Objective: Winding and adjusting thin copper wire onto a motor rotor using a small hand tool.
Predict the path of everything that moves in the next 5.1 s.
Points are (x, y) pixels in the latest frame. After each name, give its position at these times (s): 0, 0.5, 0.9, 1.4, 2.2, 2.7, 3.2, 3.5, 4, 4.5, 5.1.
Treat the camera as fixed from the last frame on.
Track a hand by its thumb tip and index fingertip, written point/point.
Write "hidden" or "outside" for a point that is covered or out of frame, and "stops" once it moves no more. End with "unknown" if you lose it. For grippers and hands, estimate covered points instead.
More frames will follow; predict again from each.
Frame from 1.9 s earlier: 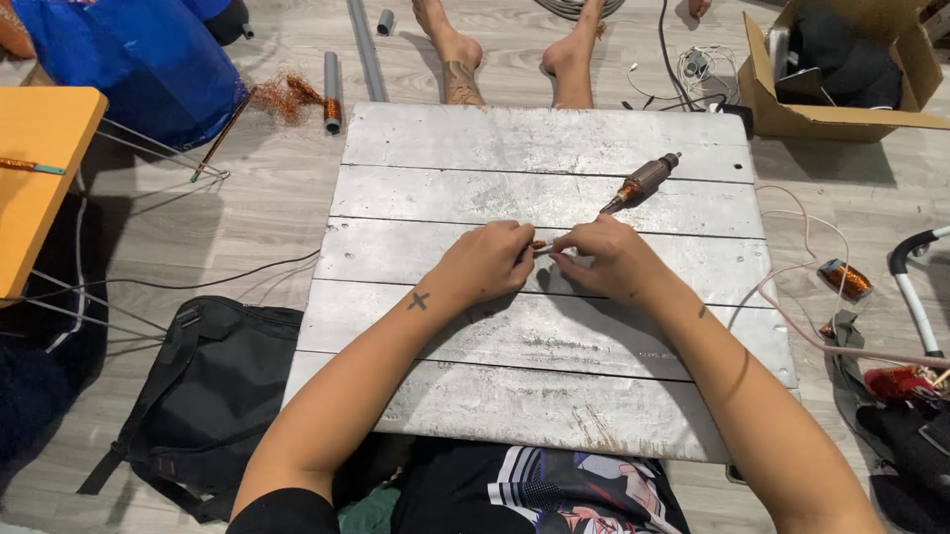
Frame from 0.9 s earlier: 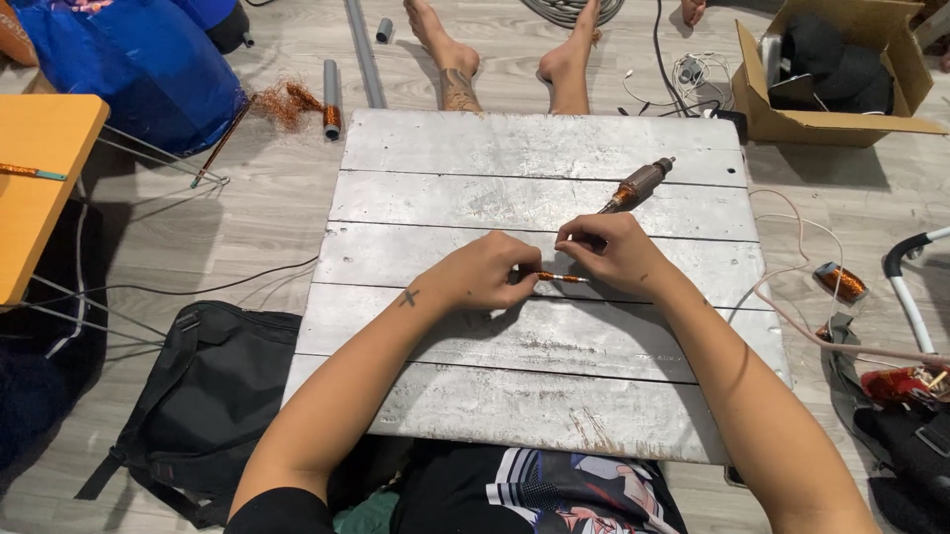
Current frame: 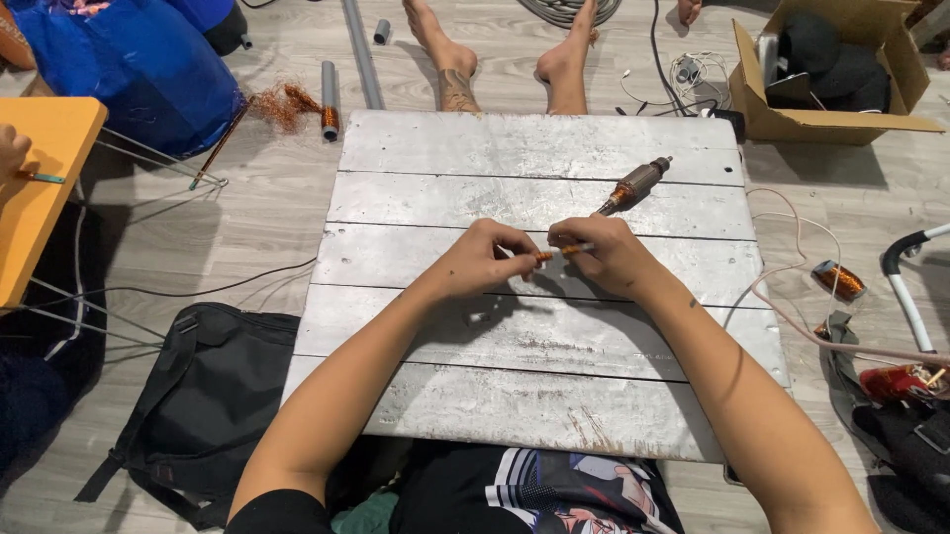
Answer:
thin rod wound with copper wire: (543, 257) (532, 255) (525, 227) (529, 260) (536, 280) (520, 222) (534, 290) (531, 277) (530, 251) (526, 246) (534, 269)
left hand: (533, 261)/(540, 266) (525, 265)/(526, 270) (513, 238)/(519, 243) (518, 271)/(517, 283) (523, 287)/(522, 302) (510, 232)/(515, 246) (523, 291)/(525, 304) (522, 284)/(519, 291) (522, 254)/(526, 265) (516, 256)/(511, 265) (519, 272)/(529, 283)
right hand: (563, 250)/(550, 236) (560, 243)/(554, 237) (550, 268)/(550, 260) (557, 259)/(553, 254) (555, 246)/(551, 243) (550, 262)/(548, 256) (557, 259)/(551, 253) (554, 257)/(552, 250) (548, 272)/(547, 264) (546, 258)/(542, 253) (551, 247)/(544, 241)

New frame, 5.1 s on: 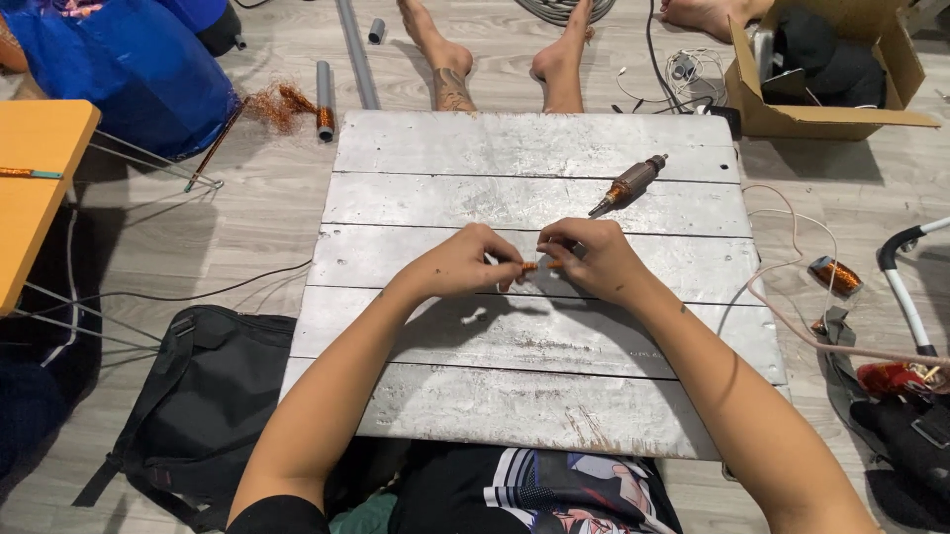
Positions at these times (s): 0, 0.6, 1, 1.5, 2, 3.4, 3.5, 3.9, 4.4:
thin rod wound with copper wire: (528, 267) (516, 230) (521, 228) (529, 268) (513, 224) (533, 259) (535, 287) (520, 242) (537, 262)
left hand: (514, 270)/(523, 281) (509, 242)/(508, 252) (513, 235)/(521, 247) (518, 277)/(522, 291) (501, 233)/(505, 248) (525, 264)/(528, 280) (527, 287)/(526, 306) (511, 252)/(509, 268) (529, 268)/(533, 280)
right hand: (546, 245)/(539, 238) (540, 253)/(538, 252) (543, 253)/(548, 252) (549, 246)/(548, 245) (542, 262)/(540, 258) (546, 263)/(538, 251) (546, 262)/(541, 254) (541, 273)/(541, 271) (559, 254)/(548, 247)

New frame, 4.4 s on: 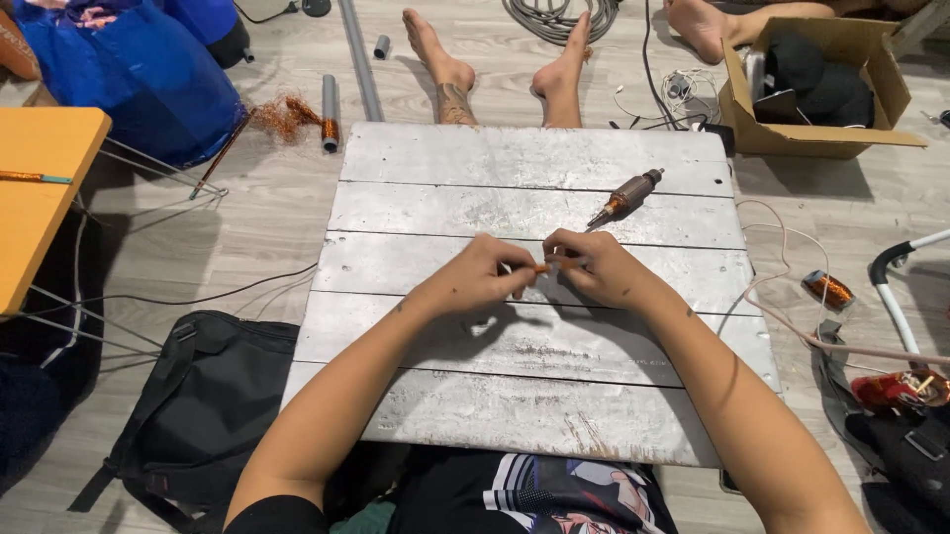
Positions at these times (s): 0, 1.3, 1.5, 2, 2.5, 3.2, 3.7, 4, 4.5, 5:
thin rod wound with copper wire: (539, 268) (548, 302) (538, 290) (525, 252) (527, 249) (528, 278) (530, 244) (540, 302) (526, 245) (523, 245)
left hand: (530, 274)/(535, 286) (541, 305)/(534, 313) (534, 300)/(523, 310) (522, 259)/(515, 276) (525, 251)/(513, 272) (523, 282)/(515, 296) (527, 245)/(519, 264) (532, 302)/(531, 316) (519, 257)/(513, 265) (518, 256)/(518, 261)
right hand: (560, 261)/(549, 254) (553, 268)/(552, 263) (548, 267)/(549, 262) (547, 290)/(551, 279) (544, 287)/(553, 281) (544, 276)/(545, 271) (542, 275)/(535, 267) (542, 274)/(538, 270) (543, 268)/(540, 263) (549, 267)/(547, 261)

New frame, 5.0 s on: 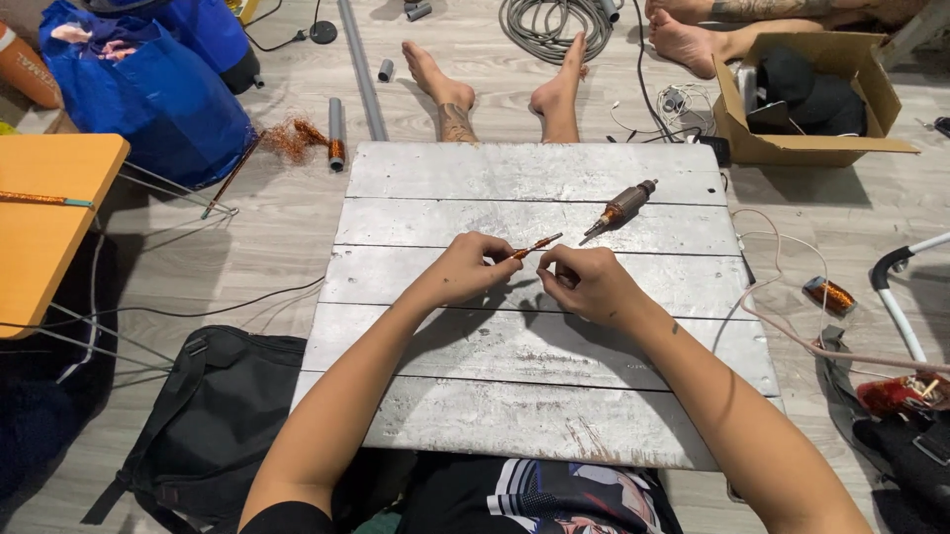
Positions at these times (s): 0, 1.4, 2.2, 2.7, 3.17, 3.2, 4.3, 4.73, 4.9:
thin rod wound with copper wire: (521, 254) (543, 315) (514, 276) (530, 261) (533, 262) (533, 262) (543, 305) (536, 273) (533, 261)
left hand: (516, 264)/(517, 269) (536, 320)/(530, 324) (520, 291)/(514, 291) (525, 268)/(517, 288) (528, 264)/(514, 290) (527, 264)/(513, 290) (536, 311)/(528, 323) (531, 286)/(534, 298) (526, 274)/(535, 289)
right hand: (547, 275)/(544, 268) (548, 287)/(543, 279) (539, 292)/(546, 284) (547, 289)/(551, 281) (551, 293)/(553, 286) (551, 293)/(552, 285) (552, 266)/(553, 261) (539, 280)/(550, 279) (544, 281)/(555, 280)

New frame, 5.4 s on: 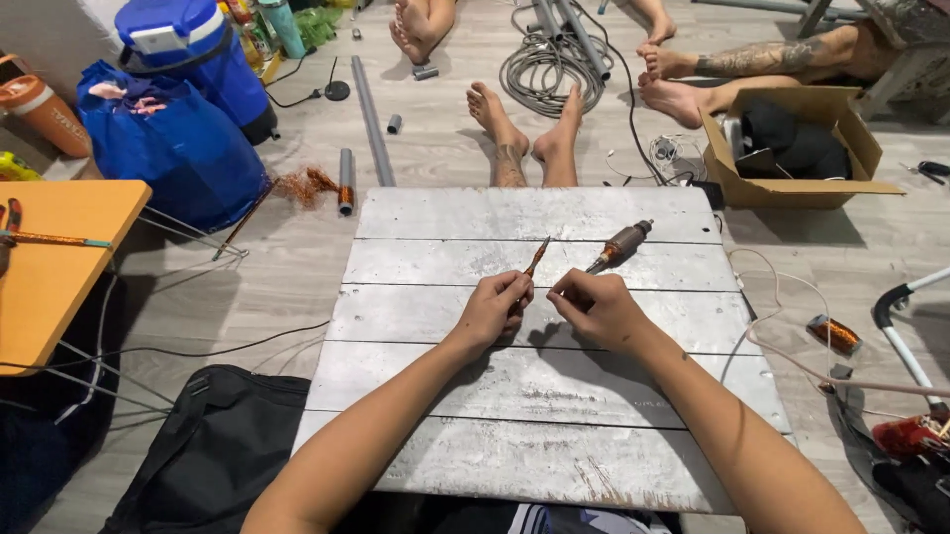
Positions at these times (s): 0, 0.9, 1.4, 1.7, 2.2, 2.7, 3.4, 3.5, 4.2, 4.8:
thin rod wound with copper wire: (530, 270) (546, 298) (540, 304) (533, 279) (538, 291) (543, 304) (537, 284) (538, 290) (550, 316) (540, 283)
left hand: (526, 275)/(530, 300) (546, 302)/(551, 311) (536, 312)/(528, 310) (526, 287)/(528, 289) (533, 295)/(537, 308) (537, 315)/(536, 311) (533, 288)/(537, 302) (536, 291)/(538, 308) (546, 326)/(542, 326) (535, 289)/(540, 301)

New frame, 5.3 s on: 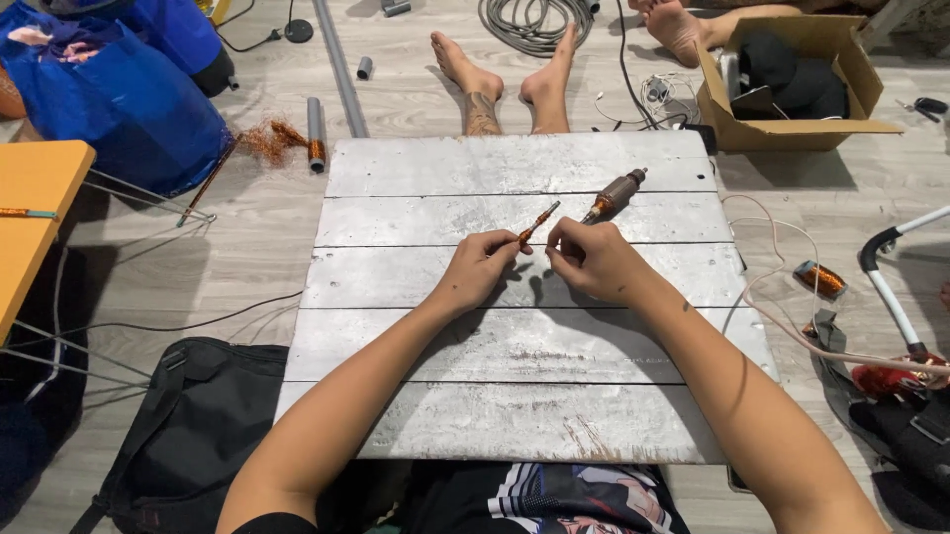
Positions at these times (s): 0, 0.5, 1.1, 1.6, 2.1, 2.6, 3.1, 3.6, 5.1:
thin rod wound with copper wire: (524, 237) (526, 235) (527, 237) (520, 234) (539, 268) (508, 240) (528, 256) (513, 243) (528, 263)
left hand: (516, 246)/(528, 255) (515, 236)/(519, 247) (521, 243)/(519, 249) (510, 226)/(520, 234) (539, 269)/(528, 278) (506, 249)/(493, 255) (514, 263)/(522, 273) (507, 256)/(499, 253) (520, 271)/(522, 273)
right hand: (552, 256)/(554, 249) (552, 253)/(552, 245) (552, 254)/(551, 247) (553, 239)/(549, 243) (557, 264)/(546, 257) (537, 260)/(537, 253) (545, 255)/(535, 245) (534, 257)/(529, 255) (546, 261)/(541, 249)

